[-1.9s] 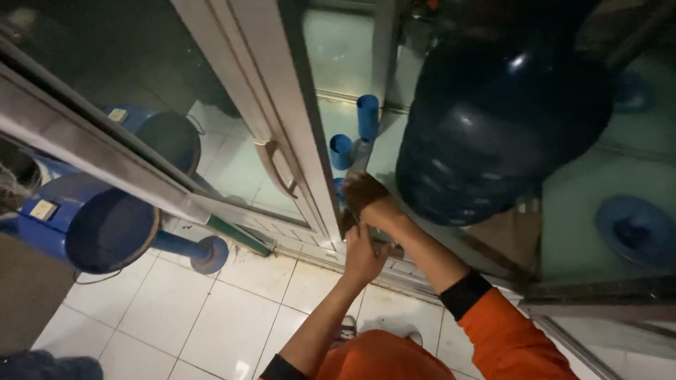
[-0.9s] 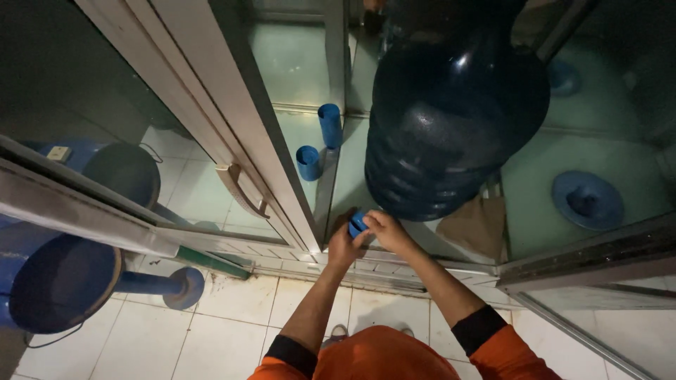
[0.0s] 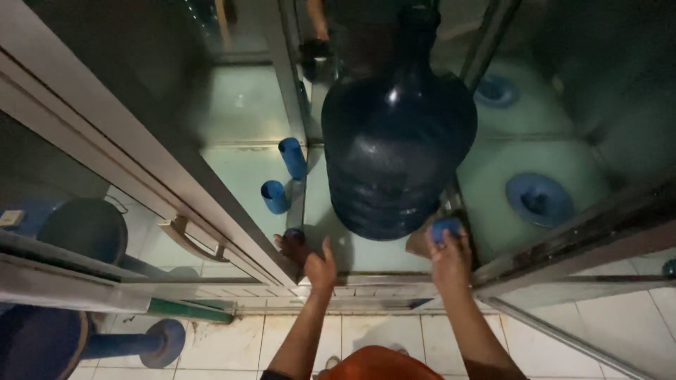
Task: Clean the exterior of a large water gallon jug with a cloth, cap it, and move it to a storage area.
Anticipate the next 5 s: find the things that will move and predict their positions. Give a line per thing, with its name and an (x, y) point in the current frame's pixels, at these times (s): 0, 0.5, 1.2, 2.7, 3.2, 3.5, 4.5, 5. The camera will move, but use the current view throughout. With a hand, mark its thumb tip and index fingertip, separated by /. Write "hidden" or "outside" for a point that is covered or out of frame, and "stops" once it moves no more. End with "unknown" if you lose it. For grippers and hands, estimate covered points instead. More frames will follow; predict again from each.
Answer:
large blue water gallon jug: (396, 148) (396, 148) (410, 166) (424, 200) (424, 203) (426, 205) (411, 269) (446, 361)
blue plastic jug cap: (446, 229) (478, 75) (504, 122) (508, 102) (449, 102) (449, 101) (426, 226) outside
left hand: (328, 244)/(319, 258) (387, 159)/(330, 136) (353, 142)/(326, 117) (376, 217)/(332, 193) (379, 222)/(333, 198) (381, 226)/(335, 198) (354, 291)/(375, 281) (353, 286)/(383, 293)
right hand: (446, 233)/(449, 220) (516, 71)/(481, 60) (518, 115)/(482, 117) (537, 108)/(531, 85) (421, 142)/(441, 78) (419, 137)/(437, 85) (377, 258)/(393, 223) outside

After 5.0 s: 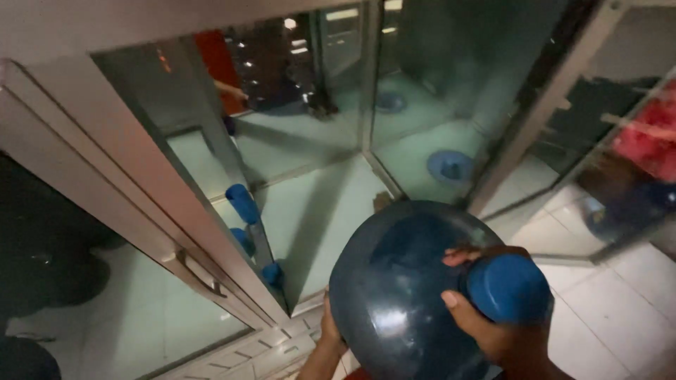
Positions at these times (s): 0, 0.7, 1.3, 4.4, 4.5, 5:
large blue water gallon jug: (417, 290) (548, 332) outside outside outside outside
blue plastic jug cap: (509, 288) outside outside hidden outside outside
left hand: (325, 285)/(353, 284) (410, 293)/(430, 303) (533, 283)/(538, 301) (624, 258)/(612, 270) (625, 260)/(611, 271) (638, 273)/(620, 281)
right hand: (445, 291)/(468, 258) outside outside unknown

